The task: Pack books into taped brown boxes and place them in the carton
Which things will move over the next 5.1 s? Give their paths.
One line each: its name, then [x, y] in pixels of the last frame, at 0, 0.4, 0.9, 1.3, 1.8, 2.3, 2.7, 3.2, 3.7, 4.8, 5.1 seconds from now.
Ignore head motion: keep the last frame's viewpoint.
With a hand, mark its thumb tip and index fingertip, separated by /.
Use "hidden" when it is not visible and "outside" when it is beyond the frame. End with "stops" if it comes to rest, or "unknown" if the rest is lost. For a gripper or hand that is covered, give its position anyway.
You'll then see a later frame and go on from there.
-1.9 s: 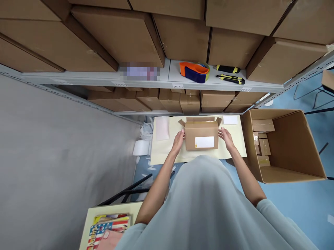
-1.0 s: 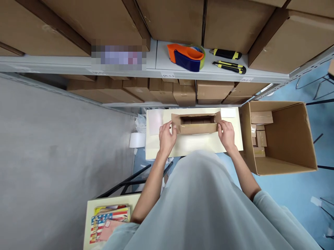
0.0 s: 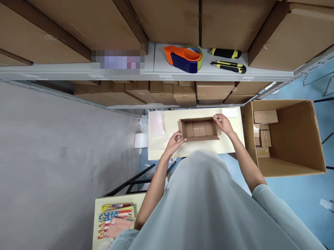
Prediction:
pale pink wrapped book: [157, 123] [157, 123] [157, 123] [157, 123] [155, 123] [148, 124] [172, 129] [201, 123] [203, 124] [199, 129] [198, 126]
left hand: [186, 139]/[183, 135] [189, 142]/[182, 128] [181, 139]/[177, 128] [150, 127]/[150, 126] [151, 126]/[151, 125] [143, 126]/[148, 126] [168, 133]/[171, 131] [194, 128]/[190, 116] [195, 124]/[198, 123] [193, 124]/[194, 125] [183, 126]/[186, 122]
right hand: [214, 118]/[213, 118] [215, 114]/[214, 116] [215, 111]/[216, 110] [161, 124]/[161, 122] [157, 126]/[160, 126] [147, 126]/[151, 127] [179, 130]/[184, 127] [204, 125]/[204, 128] [206, 125]/[203, 118] [205, 126]/[204, 125] [214, 123]/[211, 120]

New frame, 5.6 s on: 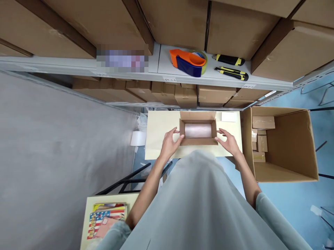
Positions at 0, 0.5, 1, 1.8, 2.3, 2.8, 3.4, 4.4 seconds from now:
left hand: [183, 136]/[179, 127] [186, 135]/[185, 128] [188, 132]/[182, 113] [185, 130]/[186, 127] [185, 128]/[185, 126] [184, 127]/[183, 125] [184, 125]/[184, 122] [182, 89]/[184, 79]
right hand: [215, 138]/[218, 128] [213, 134]/[212, 129] [209, 127]/[220, 109] [213, 127]/[213, 127] [213, 128]/[212, 127] [213, 127]/[213, 126] [210, 127]/[208, 124] [186, 74]/[186, 63]

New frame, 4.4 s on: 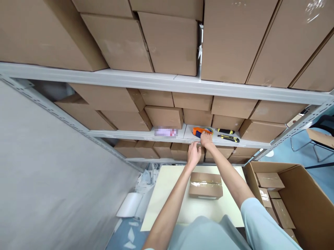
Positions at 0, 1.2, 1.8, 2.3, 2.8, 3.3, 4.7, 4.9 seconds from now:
orange and blue tape dispenser: [201, 132] [213, 184] [212, 187] [211, 190] [209, 193] [214, 182] stops
left hand: [199, 147]/[200, 142] [205, 179]/[204, 174] [206, 180]/[206, 181] [205, 182]/[204, 184] [199, 184]/[198, 187] [186, 177]/[186, 180] [190, 181]/[189, 180] [198, 185]/[193, 178]
right hand: [201, 138]/[201, 133] [212, 192]/[214, 188] [213, 197]/[215, 192] [211, 199]/[215, 196] [209, 198]/[216, 200] [212, 187]/[220, 187] [208, 186]/[217, 184] [208, 186]/[218, 184]

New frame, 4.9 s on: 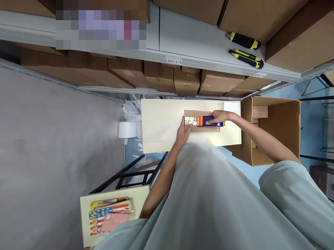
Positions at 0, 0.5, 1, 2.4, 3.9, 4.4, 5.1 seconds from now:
orange and blue tape dispenser: [211, 121] [213, 122] [214, 122] [238, 124] [200, 44] stops
left hand: [190, 124]/[183, 116] [204, 132]/[193, 111] [205, 127]/[191, 112] [205, 132]/[192, 111] [196, 62]/[200, 61] [192, 99]/[195, 98] [207, 129]/[205, 118]
right hand: [204, 127]/[215, 124] [205, 128]/[213, 126] [209, 127]/[212, 124] [234, 129]/[237, 128] [204, 52]/[204, 44] [217, 82]/[220, 67] [216, 125]/[219, 116]

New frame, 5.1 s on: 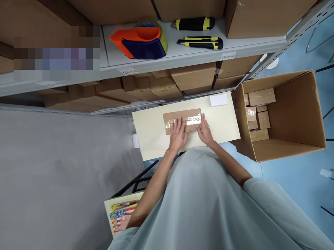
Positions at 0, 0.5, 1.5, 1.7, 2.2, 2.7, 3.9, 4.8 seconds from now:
small brown cardboard box: [183, 122] [184, 122] [183, 123] [183, 123] [185, 121] [186, 124] [193, 124] [189, 123]
left hand: [188, 131]/[185, 119] [200, 134]/[195, 120] [172, 125]/[166, 119] [169, 124]/[163, 118] [169, 130]/[169, 127] [158, 129]/[164, 122] [186, 112]/[181, 106] [217, 105]/[219, 106]
right hand: [197, 124]/[202, 113] [202, 118]/[202, 113] [199, 118]/[204, 112] [200, 118]/[201, 112] [201, 130]/[203, 124] [206, 126]/[210, 113] [216, 110]/[216, 108] [228, 104]/[224, 104]

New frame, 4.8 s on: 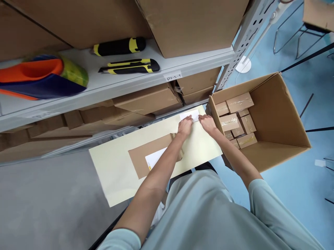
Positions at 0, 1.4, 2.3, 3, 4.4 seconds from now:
white shipping label: [190, 115] [190, 117] [174, 120] [172, 120] [145, 177]
left hand: [191, 123]/[194, 123] [189, 116]/[189, 117] [171, 127]/[168, 130] [169, 127]/[165, 130] [126, 192]/[133, 183]
right hand: [202, 120]/[199, 120] [193, 117]/[192, 115] [186, 124]/[187, 121] [185, 124]/[186, 121] [146, 165]/[153, 155]

